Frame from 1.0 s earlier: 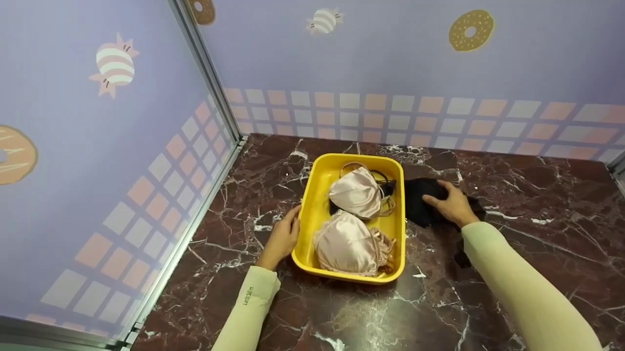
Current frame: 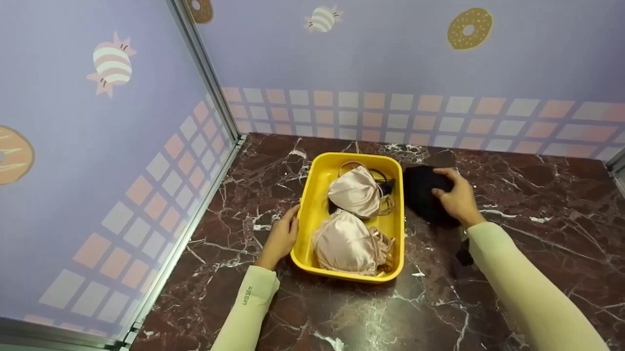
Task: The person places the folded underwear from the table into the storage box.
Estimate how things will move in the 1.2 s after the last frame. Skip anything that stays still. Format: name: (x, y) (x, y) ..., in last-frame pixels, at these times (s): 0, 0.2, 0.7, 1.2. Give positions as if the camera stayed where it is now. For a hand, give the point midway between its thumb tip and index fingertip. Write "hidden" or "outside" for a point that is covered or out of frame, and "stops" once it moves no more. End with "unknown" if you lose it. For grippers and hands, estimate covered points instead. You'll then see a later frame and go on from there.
black folded bra: (428, 192) (431, 186) (412, 162) (354, 160)
right hand: (429, 177) (435, 168) (420, 147) (364, 148)

